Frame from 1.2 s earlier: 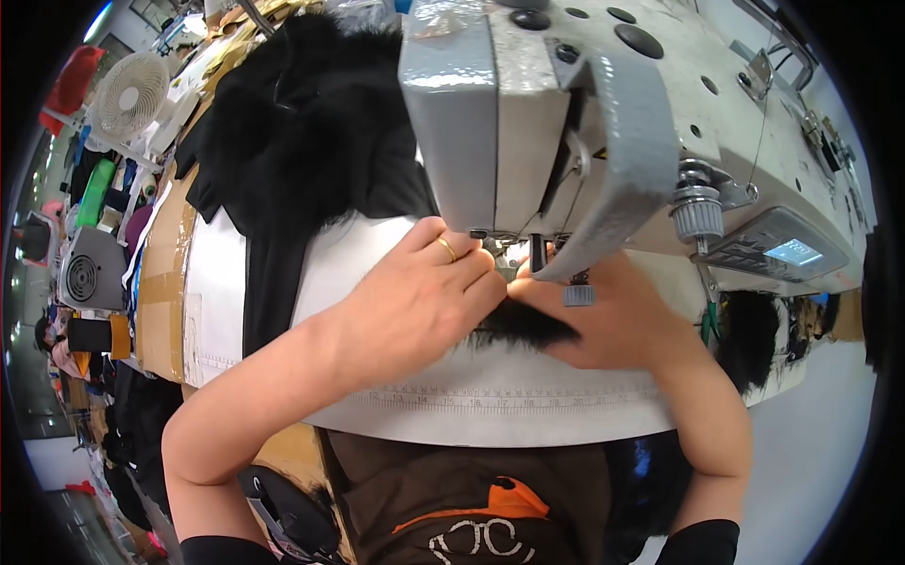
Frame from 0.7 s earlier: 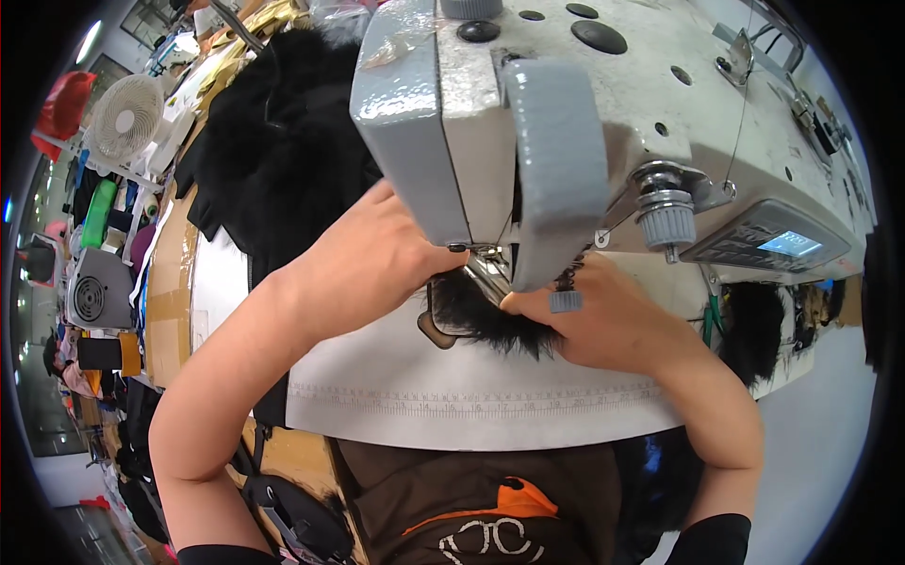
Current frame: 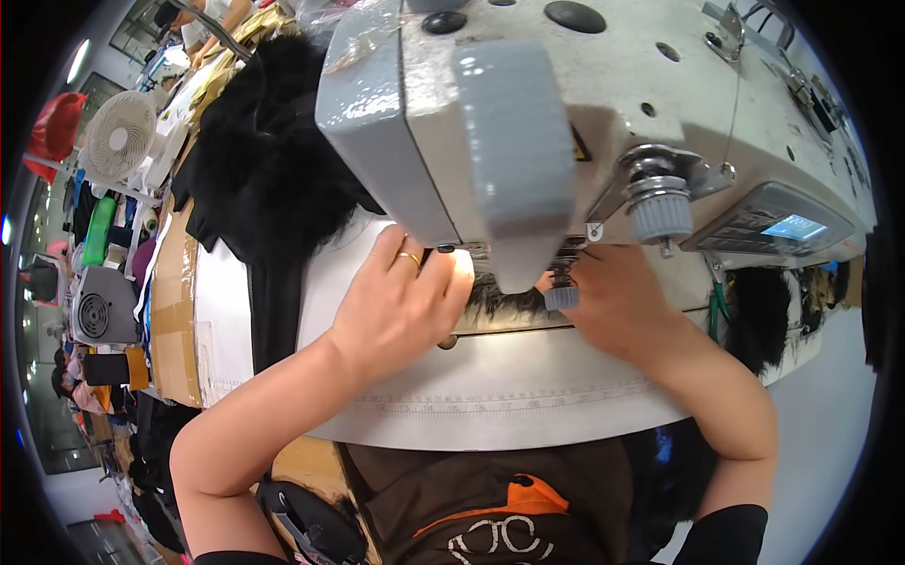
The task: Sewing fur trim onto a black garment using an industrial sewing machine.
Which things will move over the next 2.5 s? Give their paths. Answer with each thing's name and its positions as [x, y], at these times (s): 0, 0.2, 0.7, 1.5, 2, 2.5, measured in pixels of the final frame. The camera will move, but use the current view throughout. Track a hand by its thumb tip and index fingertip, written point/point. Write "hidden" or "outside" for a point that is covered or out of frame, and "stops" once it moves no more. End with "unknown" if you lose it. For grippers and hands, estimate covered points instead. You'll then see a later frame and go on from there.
black fur trim piece: [498, 297] [499, 300] [501, 307] [524, 290] stops
left hand: [431, 293]/[435, 277] [436, 294]/[437, 278] [431, 277]/[443, 258] [441, 298]/[463, 272] [445, 304]/[445, 302] [456, 303]/[454, 307]
right hand: [552, 284]/[558, 276] [561, 292]/[567, 285] [545, 296]/[538, 281] [569, 287]/[570, 277] [576, 262]/[558, 236] [580, 273]/[568, 242]

